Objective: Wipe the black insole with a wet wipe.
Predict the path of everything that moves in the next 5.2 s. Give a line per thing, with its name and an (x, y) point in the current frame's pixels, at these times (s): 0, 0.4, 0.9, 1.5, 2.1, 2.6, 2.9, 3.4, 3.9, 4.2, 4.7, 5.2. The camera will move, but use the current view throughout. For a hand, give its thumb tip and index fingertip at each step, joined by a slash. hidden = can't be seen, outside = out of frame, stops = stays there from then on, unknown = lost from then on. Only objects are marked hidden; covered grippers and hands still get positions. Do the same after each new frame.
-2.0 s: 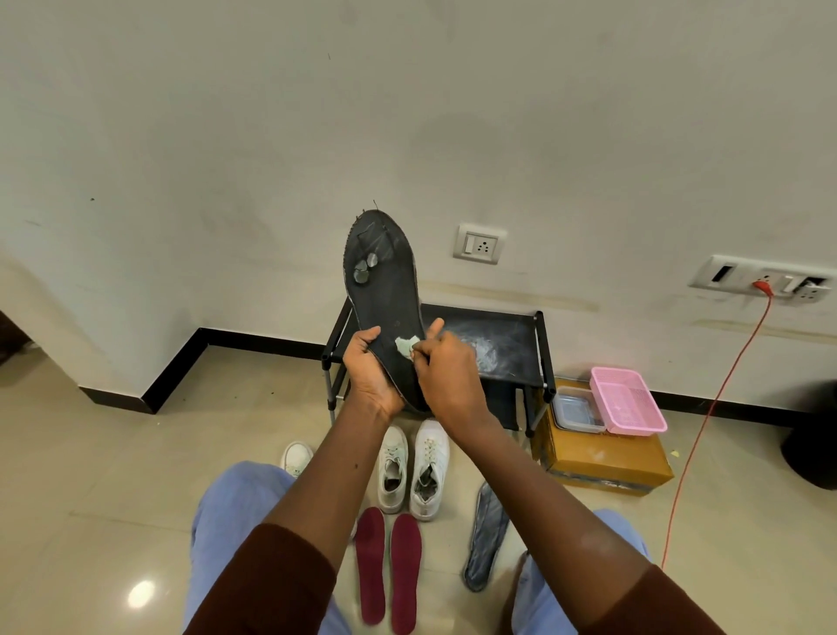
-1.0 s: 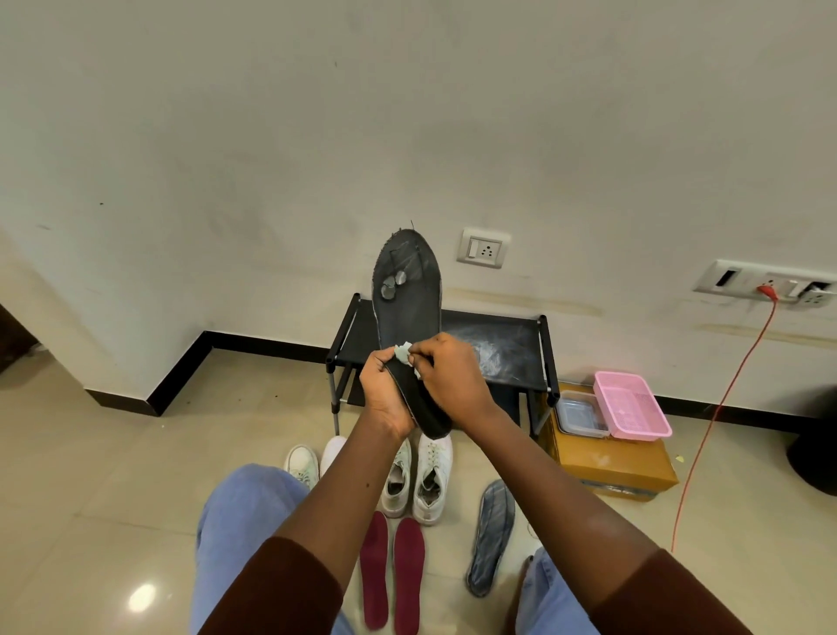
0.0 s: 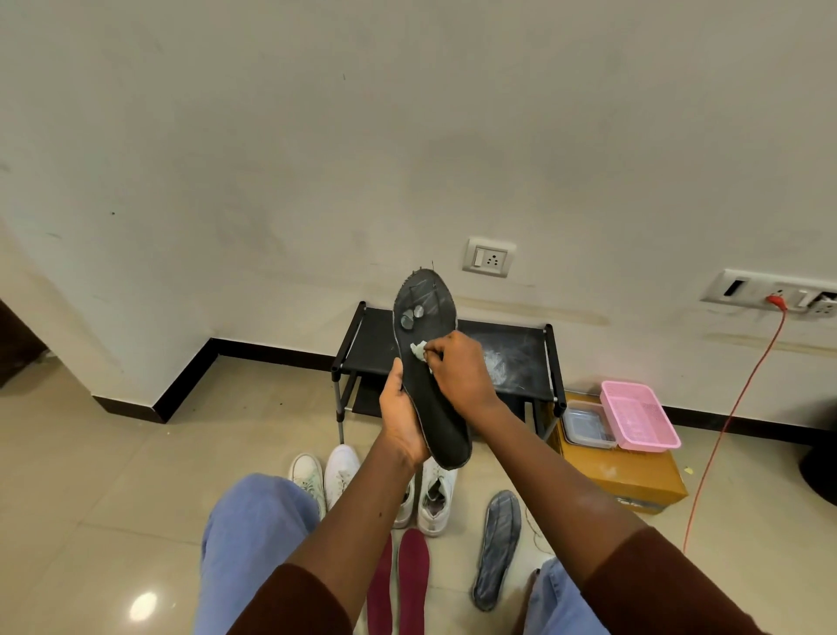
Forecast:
black insole with raised bumps: (428, 367) (437, 380) (427, 417) (429, 433) (431, 460) (439, 458) (438, 467) (443, 465) (439, 459) (440, 455) (460, 485) (452, 479)
crumpled white wet wipe: (420, 350) (441, 365) (440, 394) (427, 362) (404, 379) (439, 332) (427, 348) (443, 342) (424, 363) (440, 345) (431, 363) (427, 388)
left hand: (404, 359)/(450, 358) (415, 370)/(453, 367) (398, 334)/(435, 337) (391, 333)/(446, 341) (380, 346)/(440, 366) (410, 350)/(459, 361) (404, 347)/(456, 357) (423, 355)/(462, 366) (412, 349)/(458, 360) (421, 351)/(459, 359) (436, 362)/(457, 352) (423, 383)/(452, 359)
right hand: (431, 347)/(427, 350) (449, 364)/(446, 369) (444, 396)/(442, 391) (438, 361)/(433, 355) (416, 380)/(404, 373) (448, 333)/(444, 338) (439, 349)/(431, 343) (455, 366)/(448, 348) (443, 373)/(428, 362) (452, 356)/(444, 341) (439, 375)/(428, 369) (439, 391)/(422, 385)

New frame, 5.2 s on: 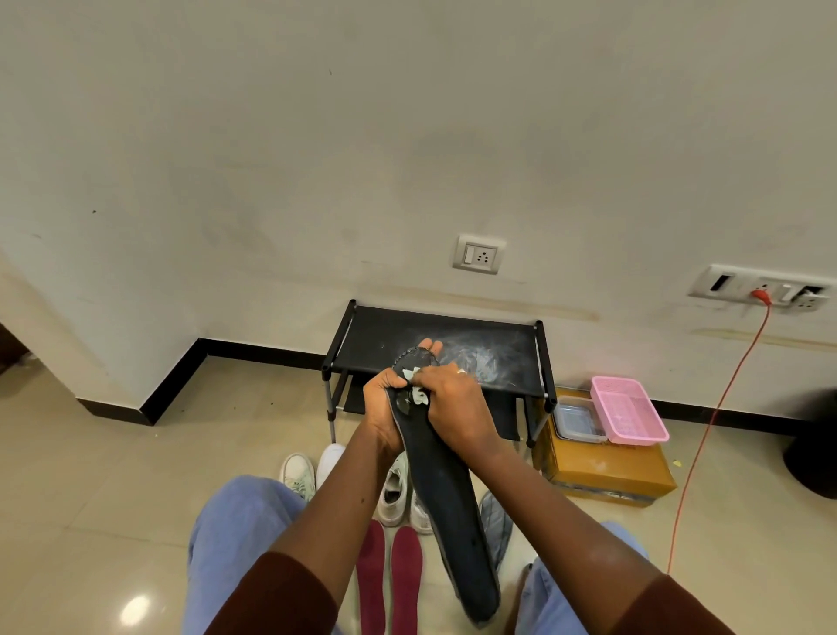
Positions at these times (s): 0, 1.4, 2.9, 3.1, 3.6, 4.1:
black insole with raised bumps: (442, 478) (452, 474) (462, 471) (459, 470) (439, 487) (433, 485)
crumpled white wet wipe: (416, 386) (415, 365) (421, 380) (432, 397) (435, 375) (409, 427)
left hand: (411, 382)/(441, 357) (406, 385)/(429, 364) (404, 399)/(427, 376) (398, 404)/(420, 371) (403, 408)/(419, 395) (397, 391)/(423, 369)
right hand: (428, 390)/(411, 384) (429, 359)/(416, 360) (441, 379)/(427, 377) (455, 400)/(445, 408) (439, 378)/(432, 365) (427, 424)/(411, 398)

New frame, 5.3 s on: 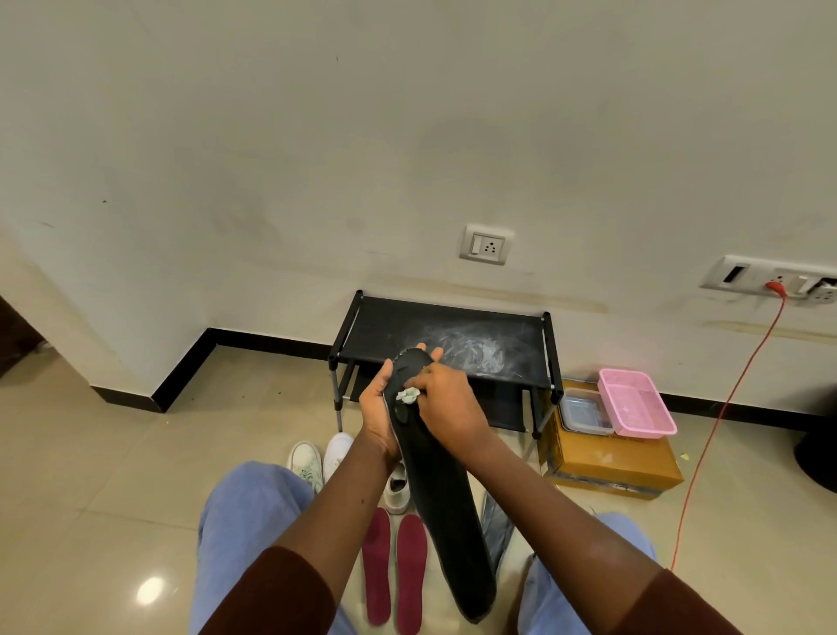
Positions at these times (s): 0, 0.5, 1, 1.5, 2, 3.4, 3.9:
black insole with raised bumps: (439, 478) (429, 475) (429, 477) (425, 485) (425, 475) (429, 475) (430, 461)
crumpled white wet wipe: (408, 394) (415, 367) (401, 420) (408, 360) (390, 408) (397, 372) (417, 383)
right hand: (427, 388)/(403, 382) (426, 369)/(409, 362) (401, 412)/(387, 402) (419, 354)/(409, 357) (388, 405)/(384, 380) (407, 366)/(399, 361) (428, 381)/(414, 379)

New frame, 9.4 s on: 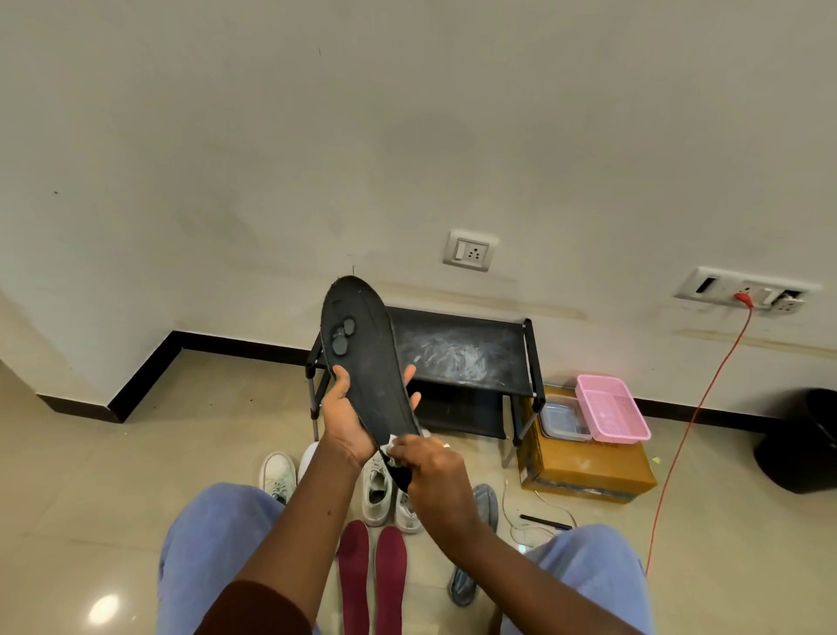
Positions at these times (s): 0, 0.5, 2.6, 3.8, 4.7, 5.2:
black insole with raised bumps: (374, 380) (396, 416) (440, 531) (443, 539) stops
dusty grey-black insole: (473, 547) (473, 547) (473, 547) (435, 507) (429, 375) (431, 348)
crumpled white wet wipe: (394, 448) (387, 384) (459, 557) (451, 524) (438, 400) (420, 421)
left hand: (342, 357)/(391, 358) (367, 386)/(420, 394) (428, 536)/(425, 537) (440, 504)/(438, 514) (437, 376)/(458, 365) (435, 339)/(467, 338)
right hand: (397, 468)/(386, 458) (406, 397)/(387, 387) (463, 559)/(463, 552) (450, 536)/(445, 531) (449, 404)/(436, 388) (431, 440)/(418, 430)

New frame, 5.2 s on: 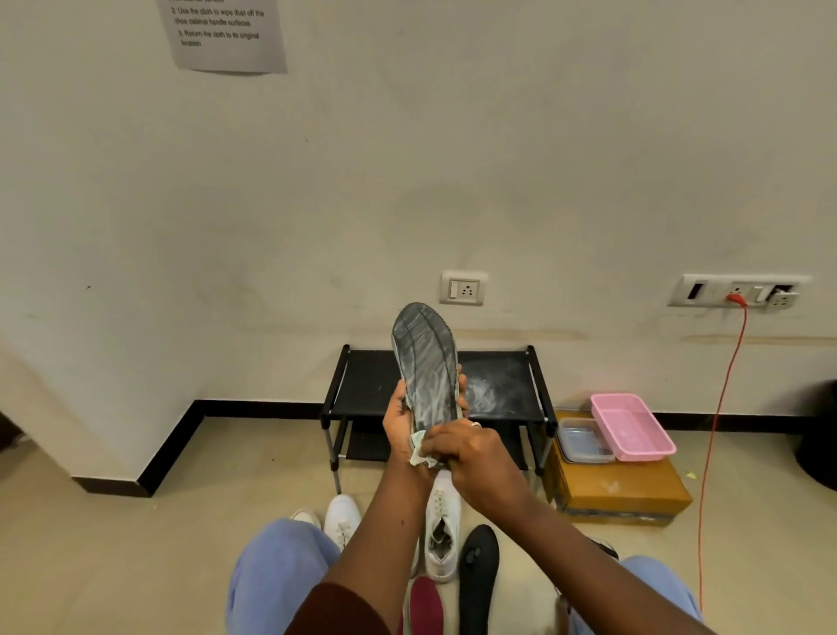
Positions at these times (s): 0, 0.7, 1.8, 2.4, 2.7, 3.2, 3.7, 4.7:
dusty grey-black insole: (429, 382) (411, 381) (416, 382) (422, 377) (429, 365) (386, 351) (380, 345) (366, 344)
crumpled white wet wipe: (420, 449) (388, 434) (420, 429) (416, 427) (431, 400) (419, 417) (422, 405) (439, 411)
left hand: (427, 372)/(459, 368) (392, 378)/(426, 372) (400, 368)/(436, 365) (405, 364)/(440, 361) (421, 357)/(448, 355) (395, 356)/(410, 336) (392, 364)/(403, 333) (377, 364)/(382, 331)
right hand: (432, 466)/(419, 458) (398, 419)/(381, 411) (419, 423)/(417, 434) (419, 427)/(415, 418) (445, 413)/(429, 400) (430, 415)/(417, 399) (430, 405)/(421, 391) (448, 410)/(439, 402)

